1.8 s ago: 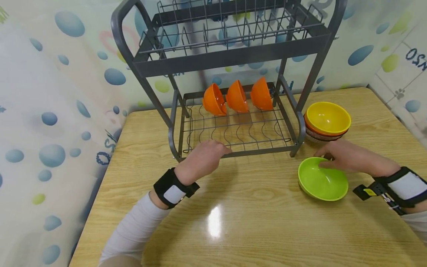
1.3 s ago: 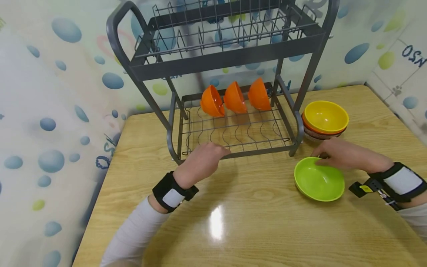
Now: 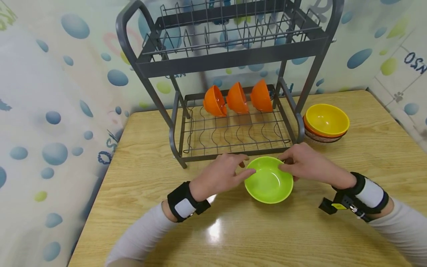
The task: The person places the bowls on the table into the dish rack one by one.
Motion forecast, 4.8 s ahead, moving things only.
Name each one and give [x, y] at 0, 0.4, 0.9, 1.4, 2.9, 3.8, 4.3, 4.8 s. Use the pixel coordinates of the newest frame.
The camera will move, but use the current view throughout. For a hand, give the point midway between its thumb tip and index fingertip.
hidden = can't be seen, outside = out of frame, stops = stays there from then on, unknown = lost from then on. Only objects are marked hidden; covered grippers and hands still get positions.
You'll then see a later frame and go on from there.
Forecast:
green bowl: [269, 180] [261, 184] [253, 175] [238, 136] hidden [183, 102] [184, 105] hidden
left hand: [249, 166] [246, 172] [239, 161] [224, 122] [186, 78] [190, 90] [192, 94] [187, 92]
right hand: [274, 168] [266, 171] [261, 164] [286, 146] [300, 132] stops

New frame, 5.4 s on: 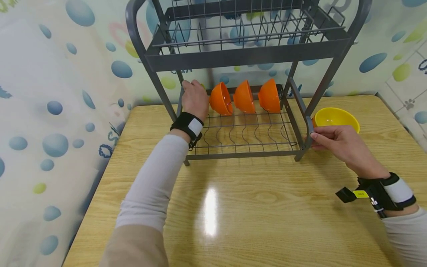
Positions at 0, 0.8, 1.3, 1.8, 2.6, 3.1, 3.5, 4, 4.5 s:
left hand: [193, 91] [195, 101] [203, 94] [234, 141] [230, 153] stops
right hand: [309, 134] [308, 134] [308, 135] [308, 135] [309, 134] [316, 127] [336, 105] [335, 112] [333, 114]

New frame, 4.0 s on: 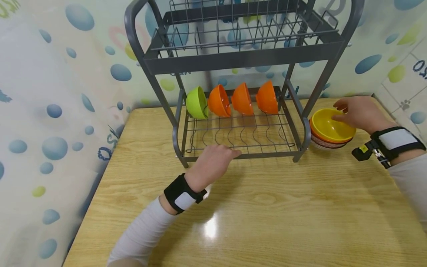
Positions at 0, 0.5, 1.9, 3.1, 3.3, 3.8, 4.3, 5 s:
yellow bowl: [333, 125] [333, 125] [335, 124] [334, 143] [319, 153] [287, 166] [272, 174] [270, 174]
left hand: [229, 154] [229, 154] [229, 154] [229, 154] [232, 154] [242, 153] [259, 163] [254, 162]
right hand: [331, 113] [330, 115] [339, 107] [335, 130] [320, 140] [290, 153] [273, 159] [273, 158]

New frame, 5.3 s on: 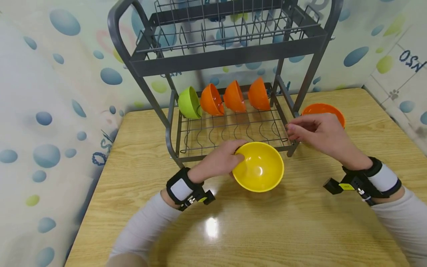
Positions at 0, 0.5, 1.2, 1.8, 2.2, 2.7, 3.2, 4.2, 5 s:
yellow bowl: [258, 167] [251, 143] [250, 104] [262, 106] [270, 106] hidden hidden [278, 130] [273, 121]
left hand: [246, 153] [240, 129] [238, 90] [254, 90] [258, 97] [265, 99] [269, 104] [271, 121] [267, 122]
right hand: [285, 129] [294, 122] [293, 124] stops

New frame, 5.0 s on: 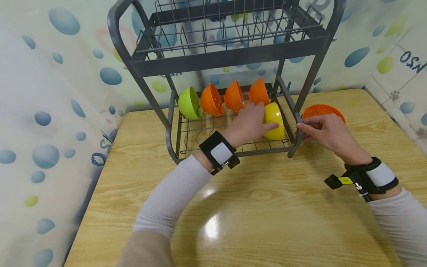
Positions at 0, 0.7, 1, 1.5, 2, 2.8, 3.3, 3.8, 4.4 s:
large orange bowl: [323, 111] [323, 111] [323, 111] [323, 111] [323, 111] [323, 123] [324, 122] [325, 120] [325, 117]
left hand: [267, 123] [239, 157] [236, 157] [231, 155] stops
right hand: [294, 126] [294, 127] [294, 127] [308, 112] [328, 108] [326, 112] [327, 111] [329, 109] [327, 107]

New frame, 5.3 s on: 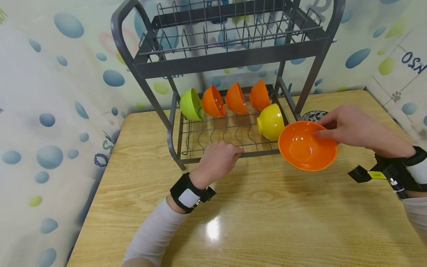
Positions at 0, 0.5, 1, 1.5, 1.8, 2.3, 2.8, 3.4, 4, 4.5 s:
large orange bowl: [308, 146] [275, 169] [267, 178] [260, 174] [249, 157] [234, 121] [234, 108] [243, 115] [251, 115] [247, 114]
left hand: [238, 155] [251, 156] [251, 168] [243, 163] [233, 145] [221, 107] [219, 99] [230, 106] [238, 110] [239, 119]
right hand: [311, 134] [278, 152] [269, 160] [267, 160] [287, 138] [299, 130] stops

